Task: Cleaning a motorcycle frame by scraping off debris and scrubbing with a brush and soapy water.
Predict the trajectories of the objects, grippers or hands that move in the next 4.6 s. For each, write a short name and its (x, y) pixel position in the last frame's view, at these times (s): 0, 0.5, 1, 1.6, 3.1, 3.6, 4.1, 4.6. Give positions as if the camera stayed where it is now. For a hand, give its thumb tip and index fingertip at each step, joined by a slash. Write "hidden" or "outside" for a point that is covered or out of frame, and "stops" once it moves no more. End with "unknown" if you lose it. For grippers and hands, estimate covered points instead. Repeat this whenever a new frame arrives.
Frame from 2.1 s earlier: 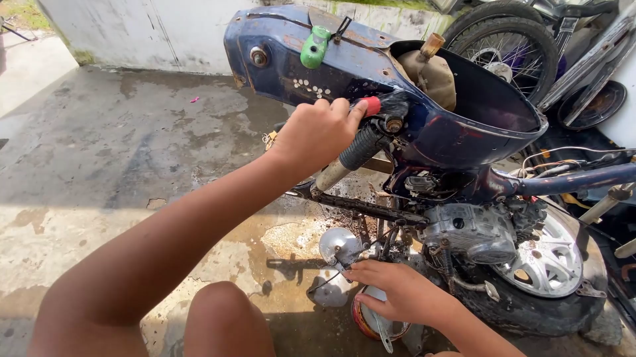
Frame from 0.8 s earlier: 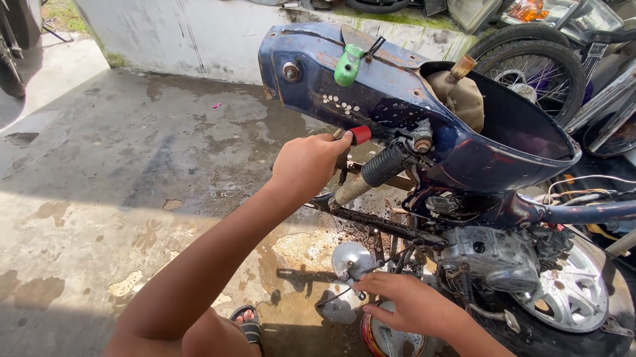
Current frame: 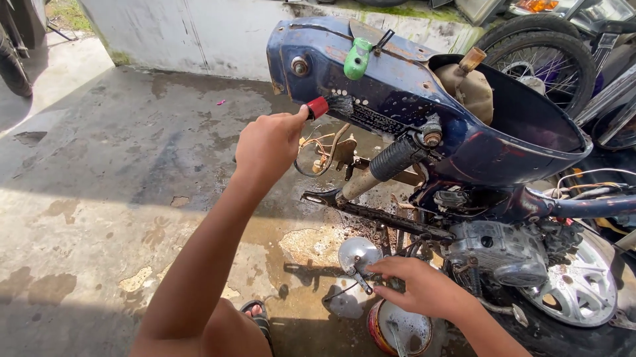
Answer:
black detailing brush with red collar: (313, 109) (369, 129) (371, 128) (330, 113) (349, 120) (324, 110) (311, 105) (295, 98)
left hand: (296, 125)/(306, 114) (343, 150)/(362, 125) (357, 139)/(364, 138) (313, 130)/(327, 119) (337, 127)/(342, 130) (310, 122)/(320, 113) (298, 116)/(305, 106) (284, 109)/(291, 102)
right hand: (376, 292)/(362, 269) (377, 269)/(367, 250) (384, 272)/(374, 258) (389, 265)/(382, 249) (386, 267)/(377, 252) (398, 266)/(388, 249) (401, 263)/(391, 245) (405, 261)/(397, 245)

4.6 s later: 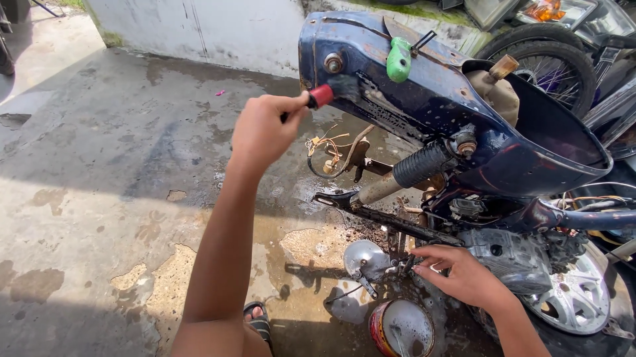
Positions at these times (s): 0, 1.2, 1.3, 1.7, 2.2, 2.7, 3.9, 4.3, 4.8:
black detailing brush with red collar: (316, 97) (402, 161) (403, 171) (399, 188) (429, 157) (427, 140) (424, 156) stops
left hand: (304, 109)/(311, 102) (382, 181)/(391, 159) (388, 196)/(394, 172) (393, 211)/(396, 189) (353, 259)/(361, 247) (380, 262)/(387, 250) (361, 109)/(366, 85) (362, 108)/(366, 91) (362, 103)/(366, 91)
right hand: (417, 269)/(408, 253) (398, 237)/(381, 217) (409, 216)/(385, 201) (403, 221)/(382, 208) (453, 196)/(446, 177) (449, 170)/(446, 164) (446, 191)/(446, 173) stops

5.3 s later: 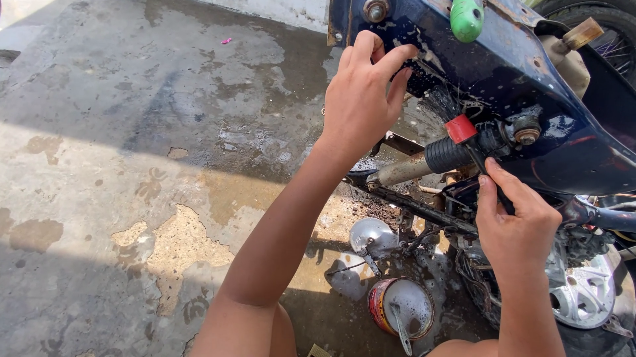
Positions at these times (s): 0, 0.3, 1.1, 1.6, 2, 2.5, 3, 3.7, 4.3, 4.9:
black detailing brush with red collar: (465, 137) (468, 135) (453, 151) (462, 156) (437, 156) (458, 159) (461, 163) (466, 164) (452, 165) (455, 168)
green-handled metal scraper: (467, 12) (467, 12) outside (389, 28) (437, 178) (320, 87) (330, 45) (331, 36) (339, 42) (354, 41)
left hand: (405, 68)/(411, 55) (403, 70)/(414, 52) outside (338, 62)/(329, 77) (399, 185)/(401, 183) (298, 110)/(294, 112) (302, 48)/(290, 45) (304, 35)/(288, 31) (313, 44)/(295, 41) (331, 38)/(304, 37)
right hand: (486, 181)/(491, 162) (488, 178)/(492, 160) (474, 191)/(475, 173) (486, 197)/(488, 178) (464, 201)/(464, 191) (480, 198)/(485, 181) (485, 201)/(489, 185) (491, 202)/(494, 187) (479, 201)/(481, 185) (483, 206)/(484, 189)

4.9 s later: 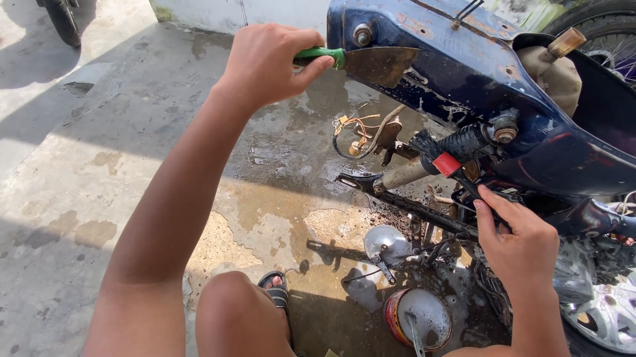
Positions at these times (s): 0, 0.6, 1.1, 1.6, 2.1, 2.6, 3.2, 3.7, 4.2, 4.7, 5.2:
black detailing brush with red collar: (453, 170) (453, 175) (453, 175) (456, 175) (446, 177) (451, 174) (452, 175) (438, 176) (449, 175) (438, 175) (451, 176)
green-handled metal scraper: (352, 60) (349, 36) (366, 43) (337, 52) (354, 70) (343, 63) (345, 60) (349, 62) (348, 60) (353, 60) (345, 64)
left hand: (332, 60)/(311, 60) (328, 37)/(312, 37) (346, 45)/(326, 44) (315, 55)/(304, 46) (334, 74)/(324, 63) (322, 68)/(314, 56) (323, 67)/(313, 54) (326, 71)/(319, 60) (325, 67)/(317, 57) (330, 66)/(320, 55) (322, 70)/(311, 61)
right hand: (481, 205)/(482, 189) (482, 208)/(483, 193) (483, 209)/(482, 192) (486, 209)/(485, 193) (477, 209)/(475, 194) (480, 209)/(481, 192) (480, 210)/(482, 192) (467, 207)/(467, 190) (477, 207)/(478, 191) (467, 207)/(467, 190) (480, 209)/(482, 192)

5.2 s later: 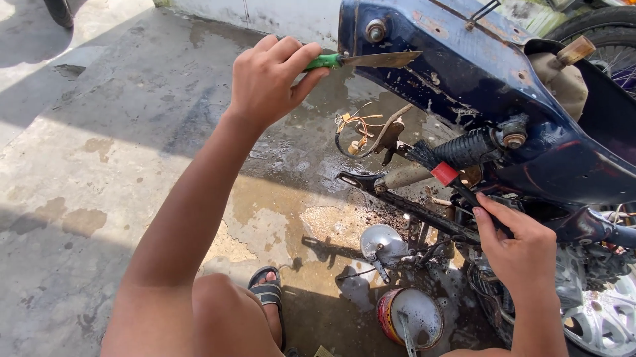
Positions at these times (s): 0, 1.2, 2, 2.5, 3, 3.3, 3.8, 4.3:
black detailing brush with red collar: (451, 179) (435, 188) (411, 138) (454, 196) (551, 315) (511, 328) (506, 340) (477, 343)
green-handled metal scraper: (351, 60) (348, 60) (294, 125) (300, 232) (325, 223) (319, 257) (357, 237) (357, 237)
flat paintbrush with worn pale green handle: (407, 334) (407, 334) (407, 334) (407, 334) (407, 334) (407, 334) (406, 325) (420, 308)
left hand: (328, 66)/(317, 55) (325, 68)/(315, 56) (283, 139)/(283, 135) (294, 228)/(278, 227) (306, 217)/(298, 215) (304, 250)/(301, 242) outside/(414, 355) (416, 302)/(412, 298)
right hand: (479, 213)/(481, 197) (471, 215)/(471, 196) (471, 177)/(477, 154) (481, 221)/(474, 198) (478, 328)/(467, 323) (463, 340)/(447, 331) outside/(451, 351) (434, 340)/(429, 330)

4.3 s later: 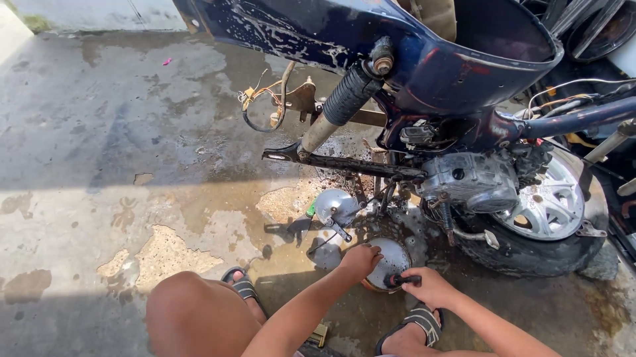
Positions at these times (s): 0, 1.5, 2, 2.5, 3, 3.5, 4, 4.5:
black detailing brush with red collar: (396, 281) (330, 271) stops
flat paintbrush with worn pale green handle: (383, 260) (396, 254) outside outside outside outside outside (407, 67)
left hand: (382, 255)/(379, 252) (298, 258)/(304, 239) (295, 236)/(301, 214) (262, 232)/(269, 209) (266, 228)/(273, 205) (268, 231)/(275, 208) (265, 217)/(269, 192) (262, 217)/(267, 192)
right hand: (402, 284)/(398, 276) (396, 242)/(411, 258) outside outside outside outside/(464, 1) outside (431, 56)/(416, 53)

